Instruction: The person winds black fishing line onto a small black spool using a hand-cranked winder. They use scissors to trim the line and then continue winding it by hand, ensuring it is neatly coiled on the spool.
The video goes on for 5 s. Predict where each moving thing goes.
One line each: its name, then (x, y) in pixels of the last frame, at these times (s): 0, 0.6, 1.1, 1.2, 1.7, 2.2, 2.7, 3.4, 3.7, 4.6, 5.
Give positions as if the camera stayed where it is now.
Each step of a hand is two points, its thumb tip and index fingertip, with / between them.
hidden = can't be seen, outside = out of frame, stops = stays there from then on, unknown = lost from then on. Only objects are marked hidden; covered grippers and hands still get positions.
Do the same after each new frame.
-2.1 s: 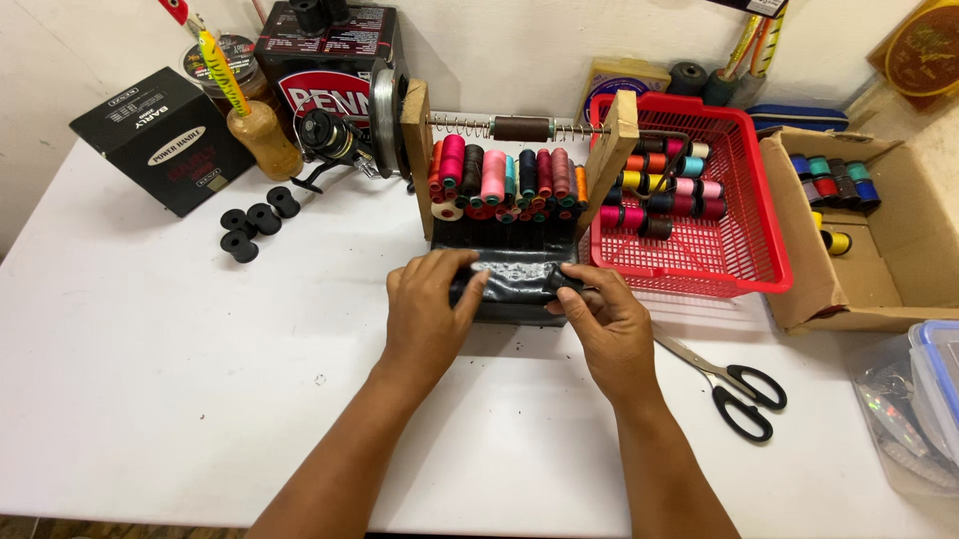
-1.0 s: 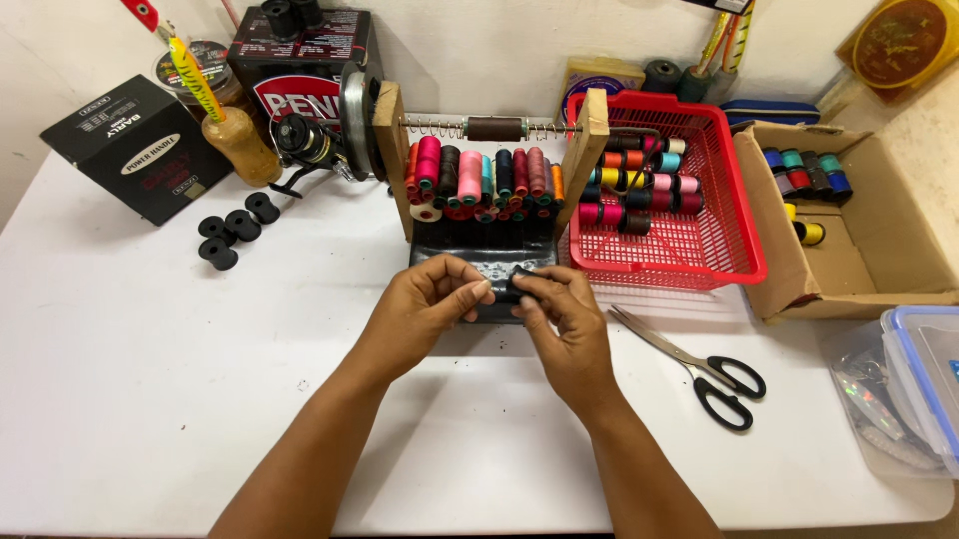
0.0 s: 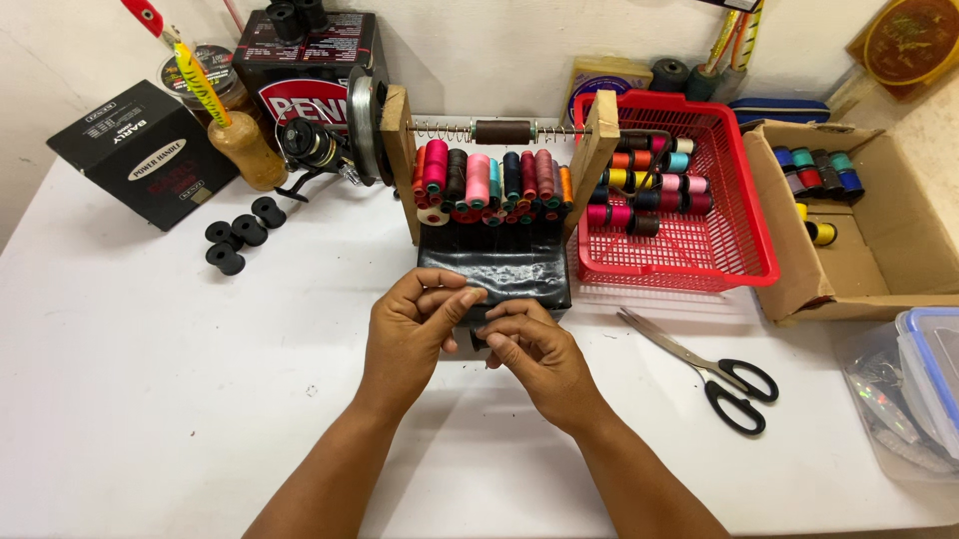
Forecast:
small black spool: (484, 337) (492, 329) (552, 284) (555, 280) (506, 330) (490, 330) (491, 337) (514, 311) (523, 302) (532, 305) (534, 302)
left hand: (472, 293)/(466, 284) (464, 286)/(463, 282) (491, 287)/(483, 284) (492, 286)/(486, 288) (483, 297)/(483, 300) (454, 278)/(456, 284) (484, 296)/(485, 299) (432, 269)/(438, 274) (430, 267)/(437, 268) (504, 323)/(500, 330) (505, 325)/(503, 324)
right hand: (493, 337)/(478, 333) (499, 333)/(485, 325) (556, 301)/(547, 277) (556, 301)/(542, 280) (509, 344)/(493, 306) (500, 339)/(483, 340) (478, 348)/(479, 318) (510, 327)/(506, 318) (514, 326)/(515, 316) stops

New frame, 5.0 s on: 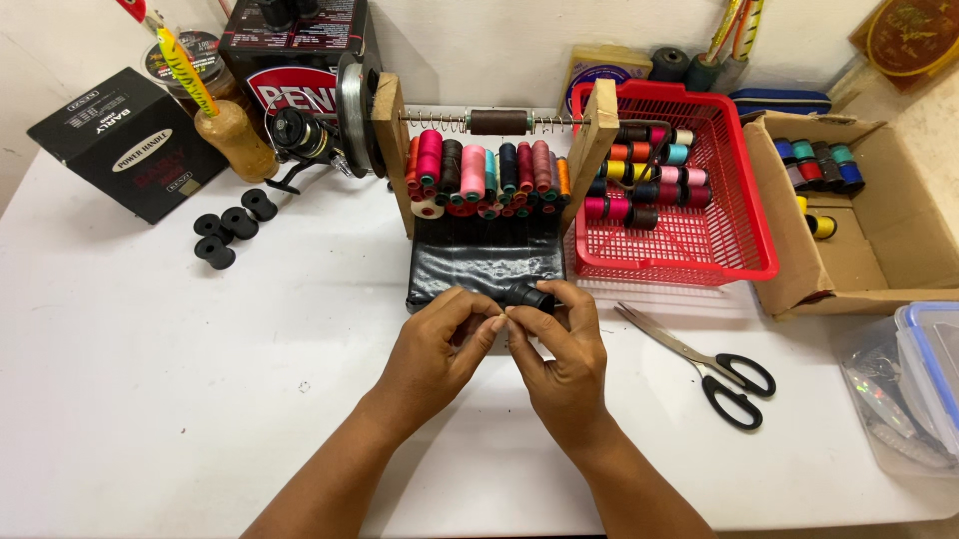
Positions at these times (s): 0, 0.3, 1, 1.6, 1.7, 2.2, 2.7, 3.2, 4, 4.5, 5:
small black spool: (530, 298) (528, 300) (525, 301) (542, 287) (539, 291) (529, 297) (512, 314) (509, 314) (502, 318) stops
left hand: (500, 322)/(498, 320) (498, 320)/(498, 321) (500, 322)/(497, 326) (492, 311)/(493, 310) (492, 314)/(495, 312) (487, 311)/(493, 311) (502, 311)/(501, 312) (494, 302)/(502, 301) (488, 295)/(494, 302) stops
right hand: (511, 321)/(509, 309) (509, 324)/(507, 314) (509, 325)/(504, 315) (552, 312)/(550, 270) (550, 310)/(544, 273) (539, 315)/(529, 283) (523, 326)/(511, 295) (522, 330)/(506, 296) (516, 337)/(510, 304) (513, 334)/(498, 313) (513, 333)/(497, 310)

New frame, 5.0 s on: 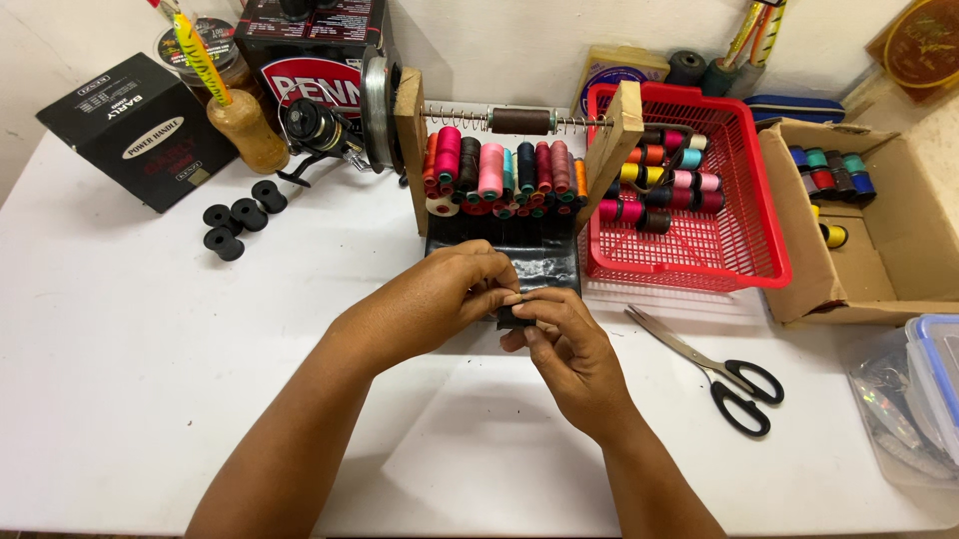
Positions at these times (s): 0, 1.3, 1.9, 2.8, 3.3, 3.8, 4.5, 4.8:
small black spool: (515, 317) (524, 340) (561, 306) (562, 295) (549, 295) (535, 316) (517, 333) (517, 333)
left hand: (509, 293)/(513, 294) (519, 274)/(537, 299) (522, 332)/(554, 292) (535, 329)/(548, 325) (532, 321)/(534, 321) (521, 311)/(521, 305) (518, 298)/(516, 296) (520, 300)/(525, 301)
right hand: (530, 334)/(514, 310) (524, 362)/(526, 338) (574, 322)/(571, 296) (570, 302)/(564, 281) (558, 305)/(553, 283) (529, 324)/(520, 303) (528, 341)/(516, 321) (529, 344)/(517, 320)

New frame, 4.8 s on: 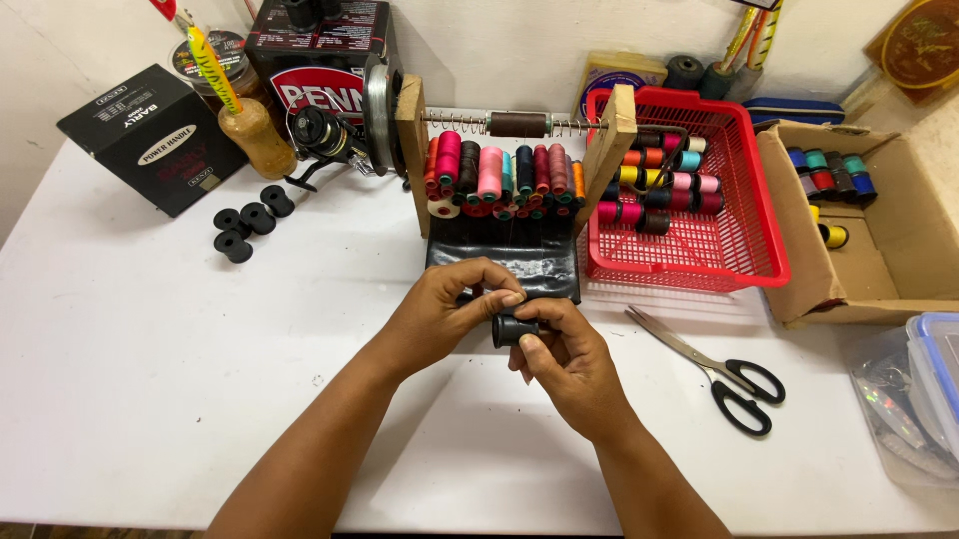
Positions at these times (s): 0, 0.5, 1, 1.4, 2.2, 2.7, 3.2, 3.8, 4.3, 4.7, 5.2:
small black spool: (515, 329) (513, 332) (513, 335) (508, 344) (576, 296) (564, 293) (551, 298) (514, 331) (509, 341) (510, 342) (517, 344)
left hand: (518, 296)/(522, 297) (513, 295)/(520, 297) (516, 304)/(518, 305) (514, 311)/(514, 321) (523, 332)/(547, 301) (537, 342)/(550, 324) (531, 335)/(540, 328) (511, 309)/(509, 306) (512, 301)/(513, 303) (521, 302)/(525, 311) (527, 305)/(530, 318)
right hand: (527, 340)/(516, 317) (523, 345)/(514, 321) (520, 350)/(513, 326) (512, 364)/(513, 338) (589, 303)/(592, 287) (571, 299)/(570, 286) (557, 304)/(552, 290) (523, 339)/(515, 322) (516, 355)/(512, 336) stops

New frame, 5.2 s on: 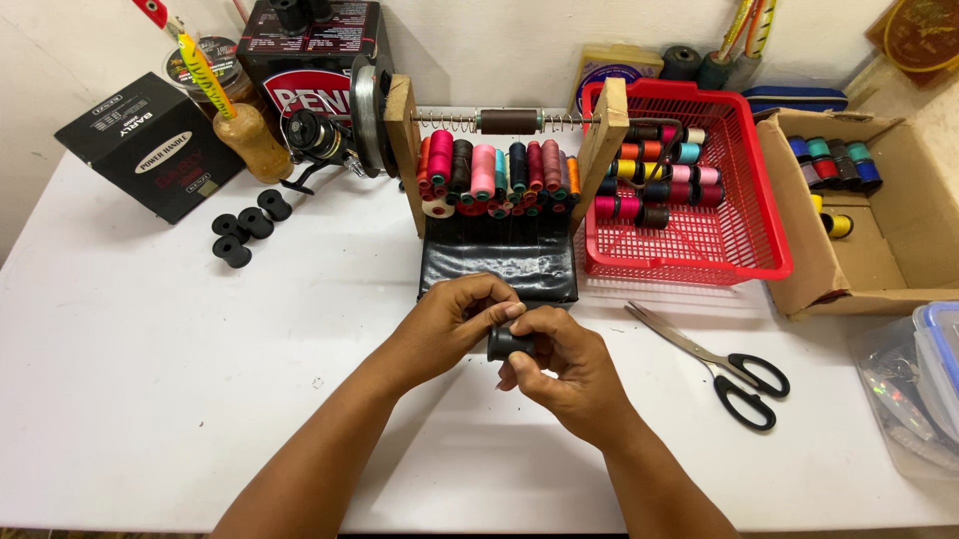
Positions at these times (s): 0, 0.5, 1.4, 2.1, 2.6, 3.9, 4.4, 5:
small black spool: (511, 343) (572, 291) (524, 324) (499, 346) (496, 347) (560, 297) (549, 296) (513, 327)
left hand: (520, 304)/(523, 316) (533, 339)/(543, 322) (513, 320)/(513, 314) (504, 304)/(500, 311) (504, 305)/(500, 321) (538, 344)/(536, 348) (534, 348)/(531, 350) (511, 302)/(511, 303)
right hand: (513, 361)/(512, 338) (585, 300)/(584, 285) (518, 331)/(515, 312) (502, 365)/(502, 338) (500, 365)/(496, 339) (569, 308)/(557, 281) (560, 301)/(546, 281) (519, 334)/(507, 312)

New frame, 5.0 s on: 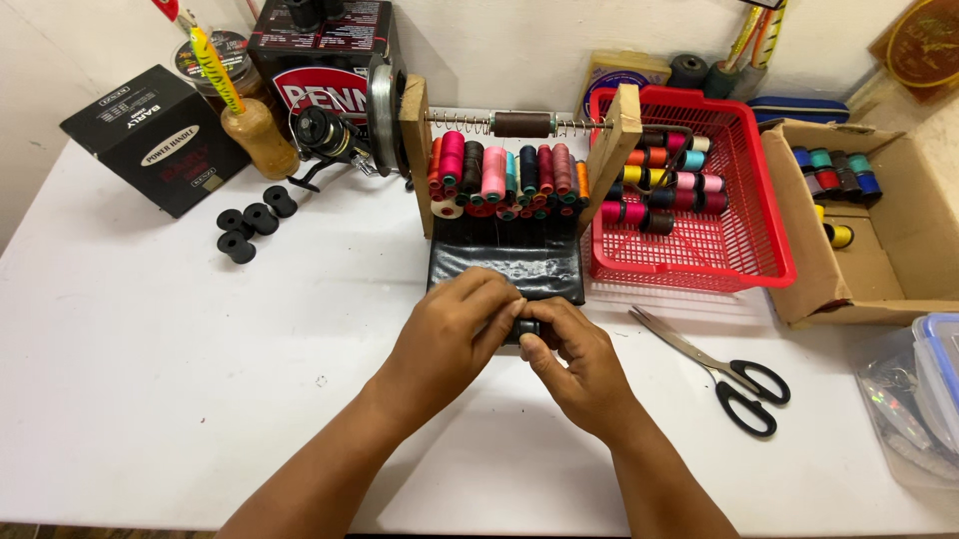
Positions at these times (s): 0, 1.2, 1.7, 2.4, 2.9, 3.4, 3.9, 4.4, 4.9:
left hand: (523, 304)/(522, 305) (517, 289)/(524, 303) (517, 291)/(524, 304) (528, 300)/(523, 316) (530, 300)/(533, 316) (533, 303)/(537, 319) (523, 302)/(516, 321) (527, 302)/(519, 321) (520, 294)/(520, 310)
right hand: (529, 336)/(517, 314) (505, 317)/(535, 277) (508, 313)/(528, 284) (509, 331)/(535, 290) (505, 327)/(532, 284) (501, 330)/(527, 289) (498, 331)/(526, 293) (506, 330)/(545, 284) (535, 328)/(528, 278)

